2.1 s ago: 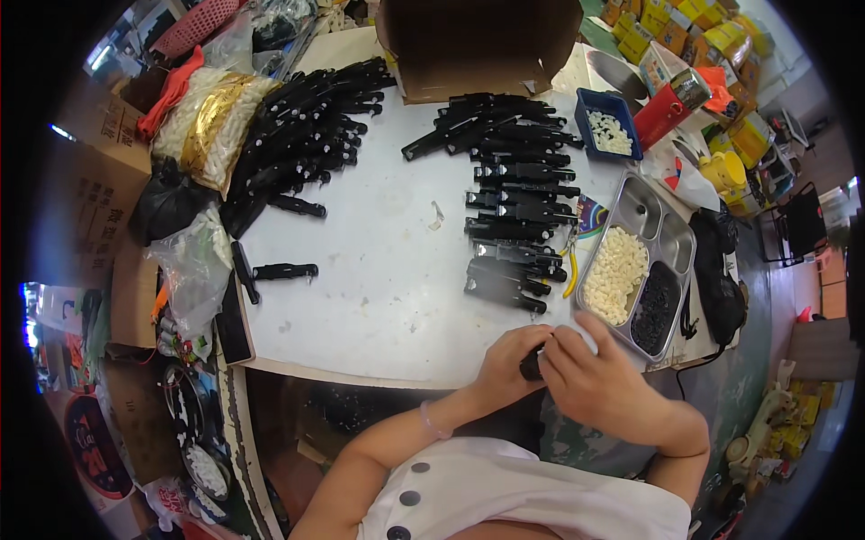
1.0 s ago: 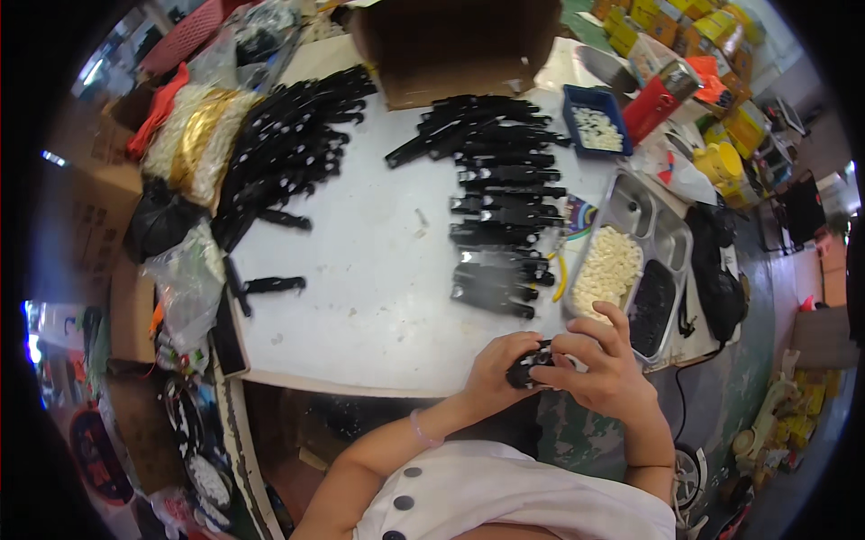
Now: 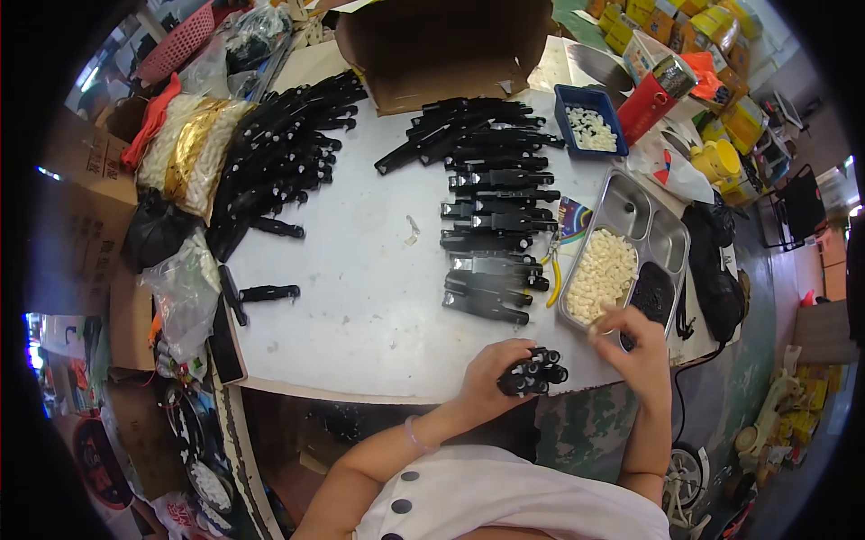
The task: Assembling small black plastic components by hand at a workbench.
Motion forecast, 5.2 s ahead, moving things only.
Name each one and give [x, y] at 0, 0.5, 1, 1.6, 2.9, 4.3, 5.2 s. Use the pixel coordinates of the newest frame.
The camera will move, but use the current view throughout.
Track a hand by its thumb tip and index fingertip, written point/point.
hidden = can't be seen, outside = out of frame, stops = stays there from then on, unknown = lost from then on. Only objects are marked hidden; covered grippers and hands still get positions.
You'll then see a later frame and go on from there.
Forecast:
bundle of black plastic parts: [532, 373] [533, 372] [534, 373] [523, 388] [527, 375] [528, 384] [526, 371]
right hand: [599, 330]/[605, 324] [568, 362]/[568, 353] [562, 364]/[568, 351] [564, 401]/[564, 387] [565, 388]/[571, 377] [569, 407]/[572, 400] [581, 385]/[577, 377]

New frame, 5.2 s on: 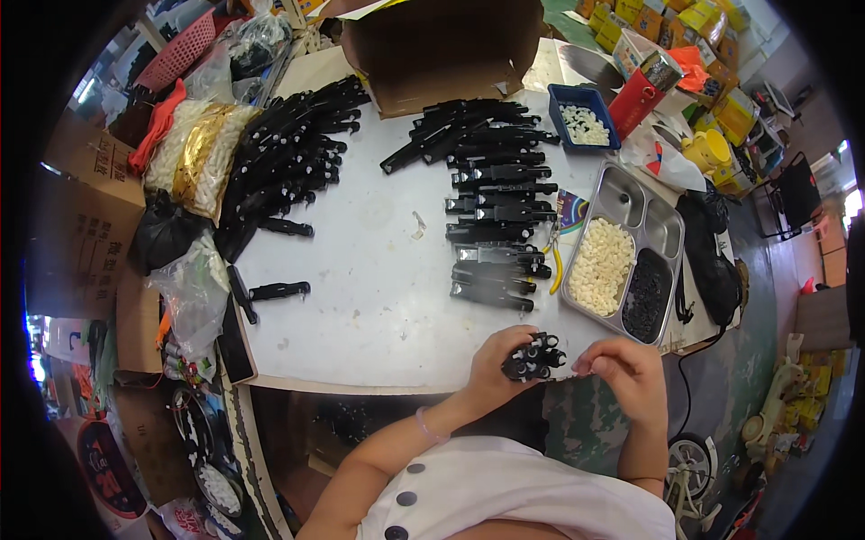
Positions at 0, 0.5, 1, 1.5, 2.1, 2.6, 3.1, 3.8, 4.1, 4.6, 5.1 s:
bundle of black plastic parts: [534, 358] [533, 357] [530, 355] [527, 359] [529, 359] [528, 359] [531, 361] [532, 362] [519, 370] [532, 357] [535, 355]
right hand: [588, 364]/[584, 357] [552, 380]/[555, 370] [544, 380]/[550, 364] [564, 390]/[563, 375] [639, 259]/[648, 257] [632, 254]/[629, 250] [556, 350]/[550, 341] [552, 365]/[542, 348] [550, 378]/[549, 358] [621, 272]/[630, 269] [616, 304]/[613, 301]

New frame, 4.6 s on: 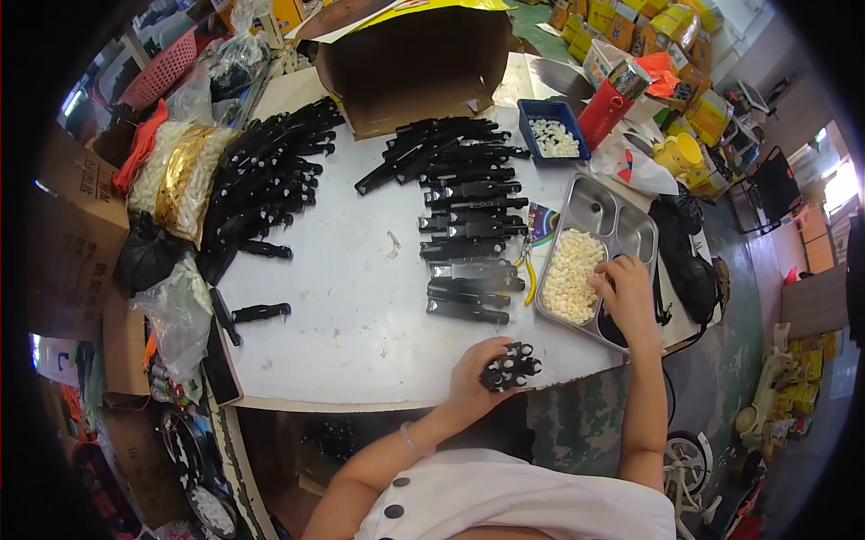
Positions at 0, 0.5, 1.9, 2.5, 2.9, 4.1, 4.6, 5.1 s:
bundle of black plastic parts: [510, 369] [513, 366] [508, 367] [502, 207] [486, 123] hidden hidden hidden
bundle of black plastic parts: hidden hidden hidden hidden hidden [333, 122] [336, 125] [284, 91]
left hand: [519, 382]/[504, 349] [520, 382]/[505, 349] [518, 378]/[510, 349] [485, 234]/[489, 181] [482, 144]/[485, 104] [338, 142]/[330, 109] [335, 148]/[336, 116] [299, 98]/[269, 80]
right hand: [592, 280]/[602, 276] [587, 311]/[585, 308] [521, 396]/[520, 382] [645, 428]/[566, 474] [684, 385]/[600, 413] [530, 243]/[469, 265] [487, 265]/[464, 292] [463, 267]/[452, 292]

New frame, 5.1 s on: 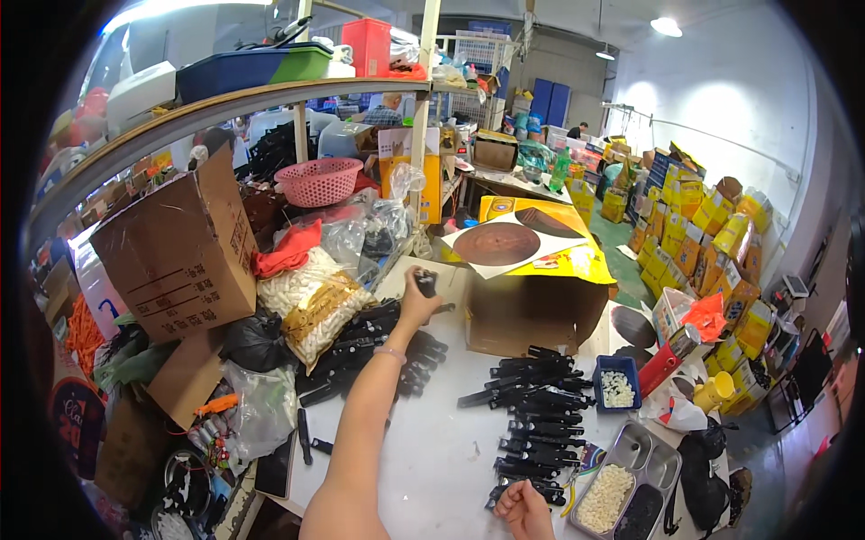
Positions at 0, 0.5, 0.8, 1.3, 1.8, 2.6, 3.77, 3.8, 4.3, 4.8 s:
bundle of black plastic parts: [426, 283] [468, 481] [440, 515] [432, 520] outside outside outside outside outside outside
left hand: [436, 296]/[418, 267] [481, 505]/[467, 455] [453, 537]/[429, 478] [457, 526]/[439, 501] outside/[525, 529] outside/[545, 526] outside/[535, 531] outside/[534, 532] outside/[534, 531] outside/[543, 533]
right hand: [528, 479]/[513, 495] [467, 491]/[485, 452] [438, 528]/[455, 479] [500, 531]/[519, 497] [616, 528]/[622, 525] [566, 533]/[565, 524] [635, 522]/[640, 517] [631, 527]/[636, 522] [624, 530]/[630, 525] [631, 523]/[635, 519]

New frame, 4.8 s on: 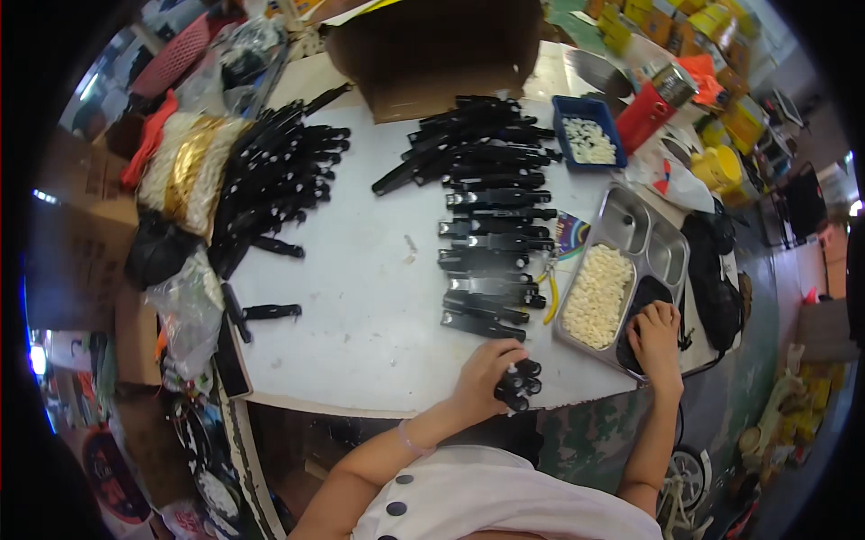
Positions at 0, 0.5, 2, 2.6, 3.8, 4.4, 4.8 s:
right hand: [633, 328]/[637, 323] [549, 393]/[547, 382] [574, 386]/[547, 388] [631, 333]/[636, 330] [617, 333]/[623, 326] [546, 382]/[533, 366] [556, 383]/[531, 379]

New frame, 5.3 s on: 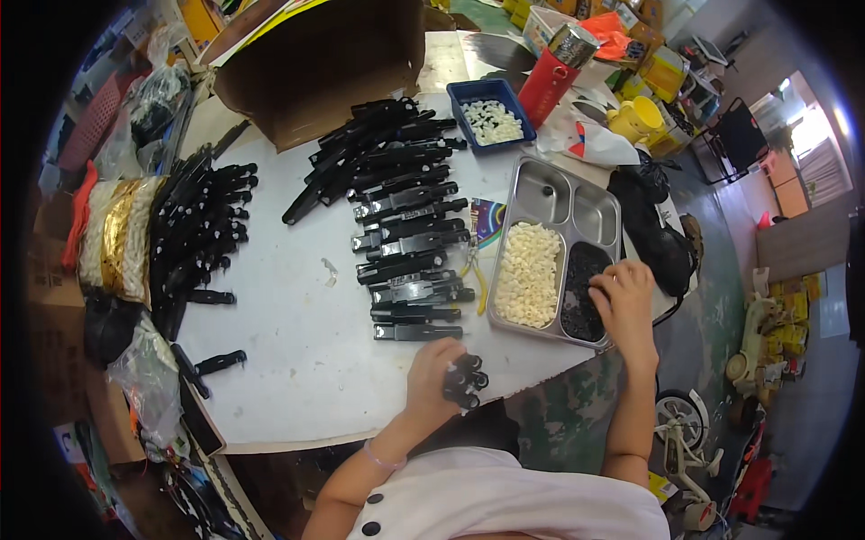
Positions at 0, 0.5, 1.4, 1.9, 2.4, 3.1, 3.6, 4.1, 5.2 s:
right hand: [594, 294]/[596, 284] [578, 298]/[583, 293] [499, 398]/[494, 395] [504, 400]/[489, 394] [506, 391]/[485, 395] [537, 296]/[540, 287] [543, 305]/[536, 304] [485, 361]/[488, 349] [553, 272]/[559, 264]

